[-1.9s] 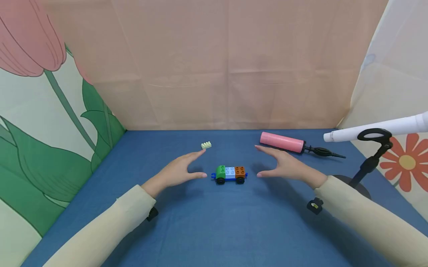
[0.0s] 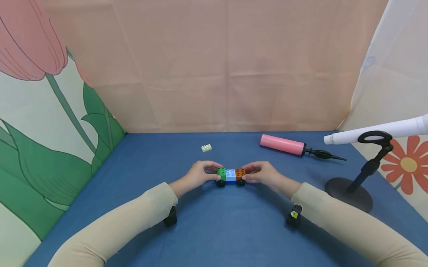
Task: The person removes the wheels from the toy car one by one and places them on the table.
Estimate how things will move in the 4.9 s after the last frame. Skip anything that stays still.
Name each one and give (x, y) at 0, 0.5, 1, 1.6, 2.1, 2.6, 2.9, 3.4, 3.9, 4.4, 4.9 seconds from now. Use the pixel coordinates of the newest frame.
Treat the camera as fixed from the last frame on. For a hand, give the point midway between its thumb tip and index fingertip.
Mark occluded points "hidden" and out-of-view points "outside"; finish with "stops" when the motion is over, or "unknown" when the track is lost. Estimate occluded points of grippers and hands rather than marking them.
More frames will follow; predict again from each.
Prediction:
colorful building-block toy car: (231, 176) (232, 168) (229, 164) (227, 164) (226, 164) (224, 164) (220, 161) (217, 161) stops
black toy wheel: (241, 183) (242, 175) (241, 171) (239, 170) (238, 169) (237, 165) (231, 158) (228, 158) stops
black toy wheel: (221, 184) (222, 175) (218, 173) (217, 175) (216, 176) (217, 176) (214, 173) (212, 175) stops
left hand: (220, 173) (220, 165) (222, 161) (229, 164) (228, 166) (226, 164) (220, 159) (217, 159) (217, 161) stops
right hand: (240, 173) (241, 165) (239, 161) (237, 159) (234, 159) (234, 155) (234, 152) (226, 157) (224, 159) (224, 162) (223, 163)

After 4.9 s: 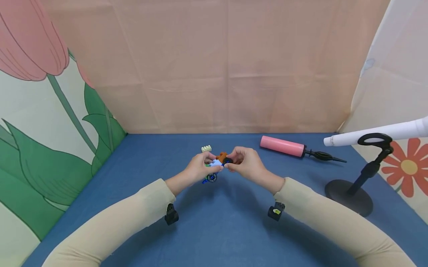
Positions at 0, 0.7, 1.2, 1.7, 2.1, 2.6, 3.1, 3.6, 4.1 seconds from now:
colorful building-block toy car: (216, 164) (217, 164) (213, 162) (205, 158) (206, 155) stops
black toy wheel: (227, 162) (227, 162) (228, 154) (229, 157) (225, 164) (219, 179) (215, 190) stops
black toy wheel: (212, 177) (212, 176) (208, 176) (201, 172) (201, 169) (201, 166) (203, 164) stops
left hand: (217, 164) (217, 164) (213, 160) (206, 156) (204, 152) (203, 149) (205, 148) (205, 149) (205, 152)
right hand: (223, 164) (223, 164) (223, 153) (227, 156) (224, 162) (218, 176) (214, 186) (212, 187) (213, 176)

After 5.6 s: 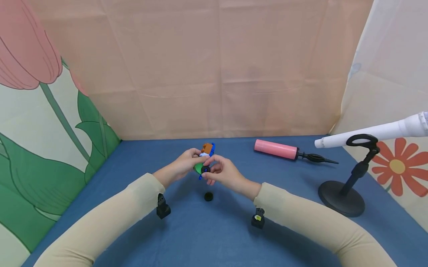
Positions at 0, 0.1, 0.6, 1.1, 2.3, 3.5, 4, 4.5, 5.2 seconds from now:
colorful building-block toy car: (205, 157) (205, 157) (207, 160) (208, 161) (203, 161) (203, 162) (204, 164) (208, 164) (215, 167)
black toy wheel: (205, 171) (205, 170) (206, 174) (206, 174) (220, 181) (225, 196) stops
left hand: (203, 155) (203, 156) (205, 160) (206, 162) (204, 158) (203, 159) (204, 160) (209, 163) (216, 170)
right hand: (201, 171) (200, 171) (201, 177) (200, 177) (217, 178) (222, 192) (223, 183) (221, 161) (222, 159)

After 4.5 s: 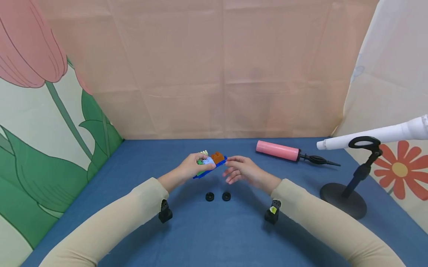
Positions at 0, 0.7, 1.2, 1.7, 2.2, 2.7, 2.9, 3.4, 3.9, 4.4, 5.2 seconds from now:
colorful building-block toy car: (210, 164) (217, 167) (217, 167) (217, 162) (222, 150) (216, 153) (215, 154) (214, 155) (221, 160) stops
black toy wheel: hidden hidden hidden hidden hidden hidden (210, 143) (213, 143) (225, 148) (229, 151) (230, 155)
black toy wheel: hidden hidden hidden hidden hidden (228, 153) (226, 154) (225, 159) (231, 169) (230, 173) (218, 175)
left hand: (211, 163) (217, 170) (218, 169) (217, 162) (214, 161) (213, 151) (212, 151) (213, 153) (220, 158) stops
right hand: (223, 161) (224, 159) (224, 159) (226, 154) (233, 146) (225, 155) (223, 157) (223, 158) (227, 148) (226, 149) (226, 153)

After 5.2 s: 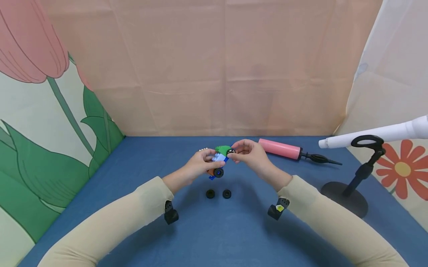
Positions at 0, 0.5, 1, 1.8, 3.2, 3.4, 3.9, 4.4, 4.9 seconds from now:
colorful building-block toy car: (219, 159) (218, 160) (218, 163) (217, 162) (213, 162) (211, 162) stops
black toy wheel: (231, 153) (229, 154) (229, 158) (229, 159) (232, 163) (235, 166) (241, 177) (243, 191) (243, 194)
black toy wheel: (219, 173) (217, 174) (216, 175) (215, 176) (211, 174) (209, 175) stops
left hand: (219, 158) (218, 159) (218, 160) (218, 161) (212, 160) (210, 161) (210, 162) stops
right hand: (227, 151) (223, 154) (222, 160) (221, 161) (231, 161) (233, 163) (239, 174) (241, 186) (240, 190)

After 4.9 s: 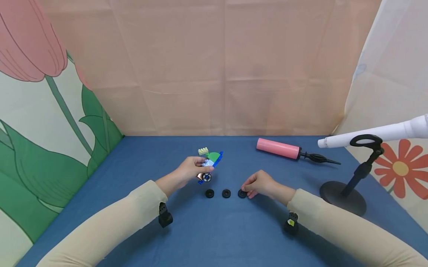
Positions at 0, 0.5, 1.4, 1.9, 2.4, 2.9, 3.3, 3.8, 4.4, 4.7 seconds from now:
colorful building-block toy car: (209, 164) (211, 165) (214, 163) (215, 162) (216, 161) stops
black toy wheel: (207, 177) (209, 177) (213, 176) (215, 175) (217, 173) stops
left hand: (208, 164) (209, 163) (212, 160) (215, 159) (216, 158) (214, 156) (215, 157) stops
right hand: (239, 190) (241, 183) (227, 174) (221, 172) (218, 171) (215, 170) (215, 172) (216, 172) (215, 174) (212, 172)

